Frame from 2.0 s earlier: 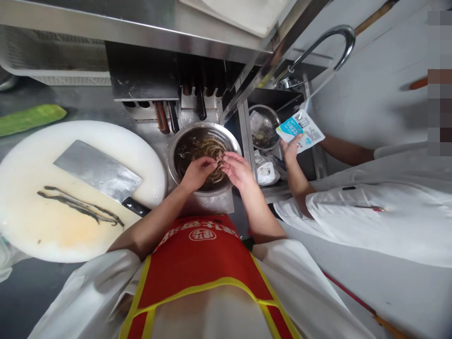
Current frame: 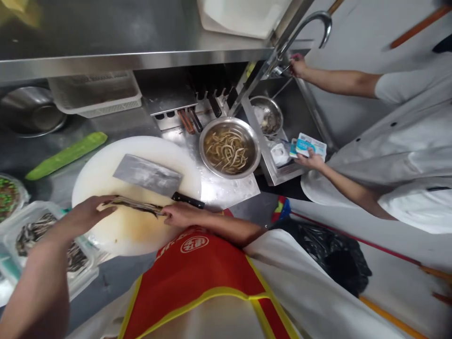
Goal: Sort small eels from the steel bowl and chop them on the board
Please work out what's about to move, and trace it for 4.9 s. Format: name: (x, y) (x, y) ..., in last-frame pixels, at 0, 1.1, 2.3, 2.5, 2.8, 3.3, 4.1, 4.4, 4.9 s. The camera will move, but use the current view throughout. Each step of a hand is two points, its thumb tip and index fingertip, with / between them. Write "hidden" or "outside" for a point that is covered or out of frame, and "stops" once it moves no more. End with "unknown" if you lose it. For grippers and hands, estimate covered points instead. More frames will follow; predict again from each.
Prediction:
left hand: (119, 204)/(118, 200) (230, 144)/(233, 144) (238, 145)/(231, 140) (240, 150)/(235, 148) (241, 152)/(235, 151) (240, 154)/(235, 155) (238, 150)/(234, 152) (238, 152)/(235, 152) (239, 160)/(233, 147)
right hand: (165, 222)/(162, 222) (243, 146)/(241, 147) (234, 149)/(232, 151) (236, 149)/(232, 152) (237, 151)/(234, 153) (236, 150)/(233, 152) (236, 152)/(232, 145) (236, 153)/(232, 151) (239, 155)/(233, 158)

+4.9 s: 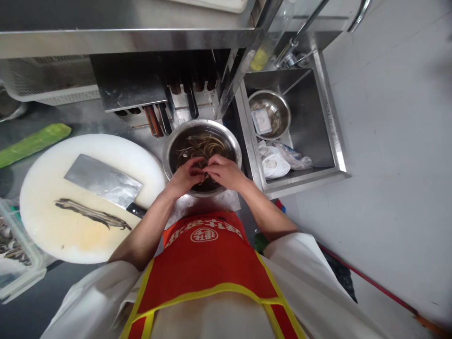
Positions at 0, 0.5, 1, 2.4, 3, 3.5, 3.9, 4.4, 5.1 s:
left hand: (206, 178)/(205, 159) (205, 177)/(204, 162) (202, 171)/(198, 161) (202, 180)/(206, 167) (200, 179)/(206, 176) (205, 173)/(200, 169) (205, 177)/(205, 174) stops
right hand: (208, 171)/(201, 174) (206, 176)/(203, 180) (205, 171)/(202, 173) (210, 162)/(209, 164) (205, 172)/(201, 171) (206, 172)/(201, 170) (209, 173)/(207, 177) (210, 175)/(203, 170) (210, 171)/(207, 175)

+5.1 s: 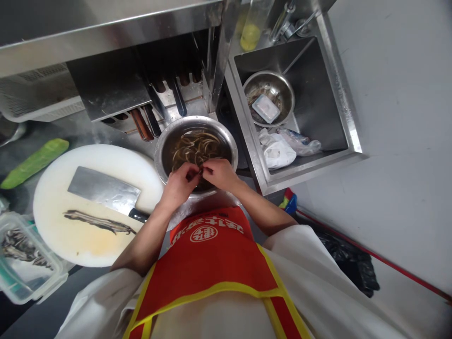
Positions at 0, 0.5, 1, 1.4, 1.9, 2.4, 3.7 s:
small eel: (201, 170) (199, 171) (197, 172) (194, 171) (193, 168) (197, 171) (184, 172)
left hand: (198, 176)/(198, 172) (196, 174)/(197, 171) (195, 175)/(192, 171) (193, 174)/(193, 170) (193, 169)/(187, 168) (193, 175)/(196, 171) (185, 171)/(185, 165)
right hand: (205, 170)/(202, 174) (201, 169)/(201, 175) (204, 167)/(201, 169) (198, 166)/(198, 170) (196, 167)/(195, 168) (199, 170)/(198, 174) (206, 166)/(202, 167)

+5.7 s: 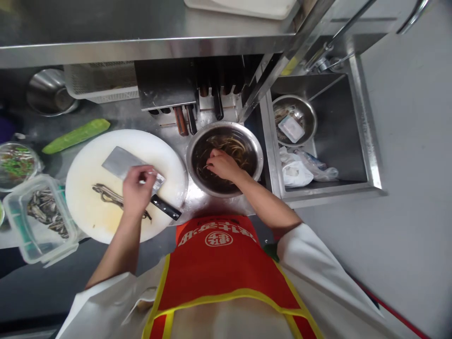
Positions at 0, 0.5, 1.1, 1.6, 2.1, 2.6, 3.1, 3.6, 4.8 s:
small eel: (206, 167) (221, 156) (224, 158) (212, 161) (208, 158) (231, 168) (230, 170) (225, 167) (225, 170)
left hand: (156, 171)/(154, 168) (221, 161)/(218, 160) (225, 162)/(224, 162) (209, 147)/(208, 150) (194, 140)/(197, 141) (229, 168)/(232, 161) (229, 176)/(227, 173) (229, 170)/(226, 169) (224, 174)/(229, 172)
right hand: (208, 166)/(208, 168) (226, 158)/(220, 153) (226, 157)/(222, 149) (215, 169)/(212, 162) (224, 174)/(221, 168) (235, 172)/(230, 166) (234, 168)/(230, 162) (228, 168)/(226, 167) (229, 170)/(224, 171)

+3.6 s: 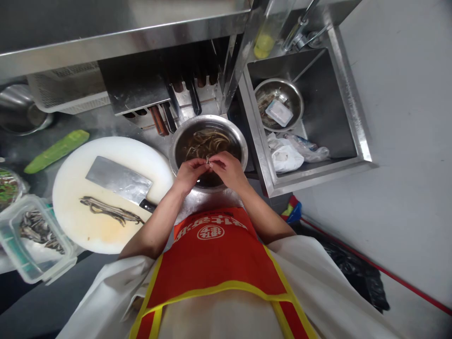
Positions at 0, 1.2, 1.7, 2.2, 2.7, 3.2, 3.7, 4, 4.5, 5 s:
right hand: (211, 163)/(209, 163) (214, 165)/(210, 166) (216, 163)/(214, 166) (223, 161)/(217, 162) (213, 163)/(210, 164) (214, 166)/(211, 170) (216, 167)/(212, 171) (217, 165)/(212, 167) (220, 164)/(212, 165) (212, 166)/(208, 168)

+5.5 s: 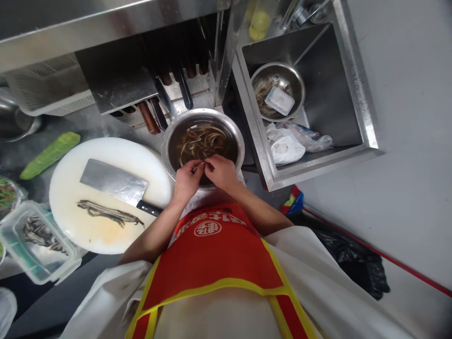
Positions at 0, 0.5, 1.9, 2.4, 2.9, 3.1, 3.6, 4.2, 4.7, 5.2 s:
small eel: (204, 164) (204, 167) (74, 235) (110, 213) (114, 216) hidden hidden hidden hidden hidden
small eel: hidden hidden hidden hidden hidden (184, 168) (195, 151) (193, 161) (191, 156) (195, 158)
left hand: (202, 164)/(205, 163) (204, 167)/(204, 167) (65, 240)/(61, 240) (81, 213)/(78, 218) (98, 191)/(92, 193) (142, 178)/(139, 176) (193, 161)/(194, 159) (187, 148)/(187, 147) (188, 151)/(191, 153) (199, 160)/(202, 165)
right hand: (207, 165)/(203, 165) (210, 166)/(208, 170) (201, 167)/(199, 164) (200, 165)/(198, 163) (188, 170)/(186, 169) (186, 173)/(182, 172) (193, 146)/(194, 140) (202, 173)/(202, 169) (202, 167)/(199, 165) (196, 155)/(194, 157)

